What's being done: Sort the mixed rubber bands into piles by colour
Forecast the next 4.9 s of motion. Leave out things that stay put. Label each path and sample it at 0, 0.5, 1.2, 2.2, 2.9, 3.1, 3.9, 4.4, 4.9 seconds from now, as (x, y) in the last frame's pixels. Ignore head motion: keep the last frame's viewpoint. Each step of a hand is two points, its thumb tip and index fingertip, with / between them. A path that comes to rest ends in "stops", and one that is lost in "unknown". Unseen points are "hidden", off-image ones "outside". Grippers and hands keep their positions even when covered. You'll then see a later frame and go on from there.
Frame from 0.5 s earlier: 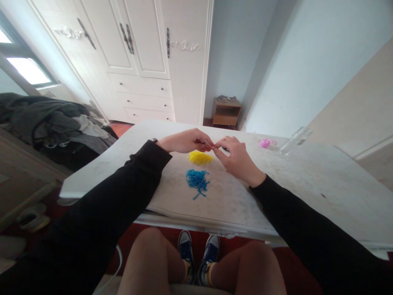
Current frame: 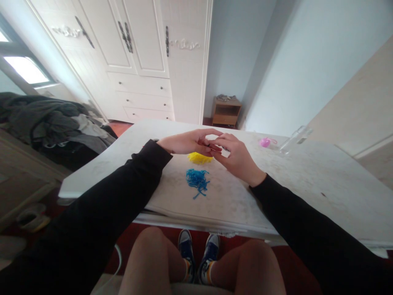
small tangle of black and yellow rubber bands: (208, 143) (213, 148) (234, 143) hidden hidden hidden hidden hidden hidden
small bunch of mixed rubber bands: hidden hidden hidden hidden hidden hidden (147, 154) (156, 139) (212, 134)
left hand: (213, 157)/(224, 142) (215, 158)/(224, 145) (201, 127)/(203, 122) (195, 124)/(198, 120) (170, 127)/(169, 124) (147, 140)/(147, 139) (149, 156)/(146, 156) (159, 143)/(154, 139) (207, 137)/(208, 135)
right hand: (211, 151)/(205, 145) (212, 149)/(213, 154) (233, 142)/(234, 144) (230, 145)/(228, 142) (231, 143)/(229, 143) (232, 141)/(230, 141) (235, 143)/(232, 144) (235, 144)/(233, 145) (231, 138)/(229, 140)

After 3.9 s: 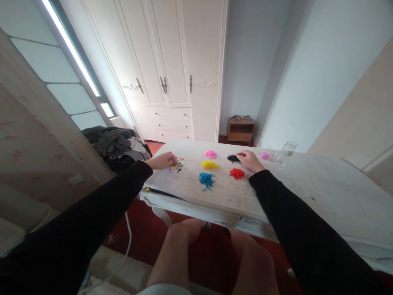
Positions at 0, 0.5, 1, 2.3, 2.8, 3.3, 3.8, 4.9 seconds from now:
small bunch of mixed rubber bands: (174, 161) (181, 152) (218, 148) (219, 150) (224, 155) stops
left hand: (176, 163)/(174, 163) (182, 154)/(179, 152) (214, 151)/(215, 149) (220, 151)/(216, 152) (223, 155)/(220, 156) stops
right hand: (238, 156)/(236, 157) (238, 156)/(237, 157) (233, 151)/(232, 153) (236, 154)/(236, 153) (227, 154)/(226, 151) (226, 154)/(225, 156) (226, 153)/(226, 156) (227, 152)/(228, 154)

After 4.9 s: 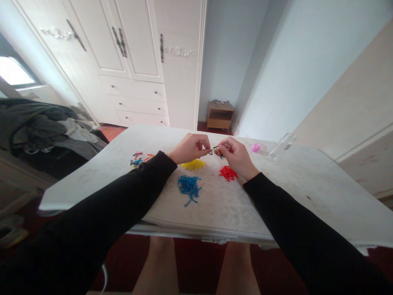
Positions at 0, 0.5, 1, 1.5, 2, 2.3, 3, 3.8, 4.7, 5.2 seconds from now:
small bunch of mixed rubber bands: (212, 151) (200, 139) (202, 141) (204, 142) (205, 142) (207, 144) (211, 148) (211, 150) (213, 150) (214, 153)
yellow rubber band: (218, 152) (214, 155) (214, 157) (214, 159) (204, 162) hidden hidden hidden hidden hidden
left hand: (212, 151)/(208, 152) (200, 139)/(198, 140) (201, 141)/(198, 141) (203, 141)/(200, 142) (205, 141)/(202, 142) (210, 144)/(204, 143) (212, 149)/(206, 148) (212, 149)/(207, 149) (214, 151)/(209, 148) (217, 155)/(212, 150)
right hand: (217, 146)/(219, 149) (214, 149)/(217, 151) (228, 147)/(228, 148) (213, 158)/(214, 163) (206, 167)/(203, 166) (210, 158)/(208, 157) (213, 153)/(208, 145) (220, 147)/(213, 141) (216, 154)/(213, 152) (216, 150)/(214, 153)

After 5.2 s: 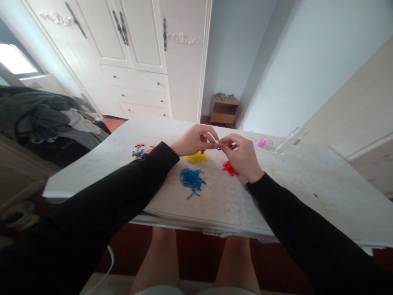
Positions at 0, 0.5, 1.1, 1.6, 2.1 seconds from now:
small bunch of mixed rubber bands: (219, 147) (217, 145) (216, 144) (216, 146) (232, 141)
left hand: (221, 149)/(216, 143) (217, 146)/(212, 144) (217, 144)/(212, 140) (218, 145)/(212, 140) (220, 140)/(208, 137)
right hand: (220, 144)/(219, 147) (224, 141)/(222, 143) (215, 151)/(212, 150) (219, 151)/(215, 152) (235, 142)/(232, 145)

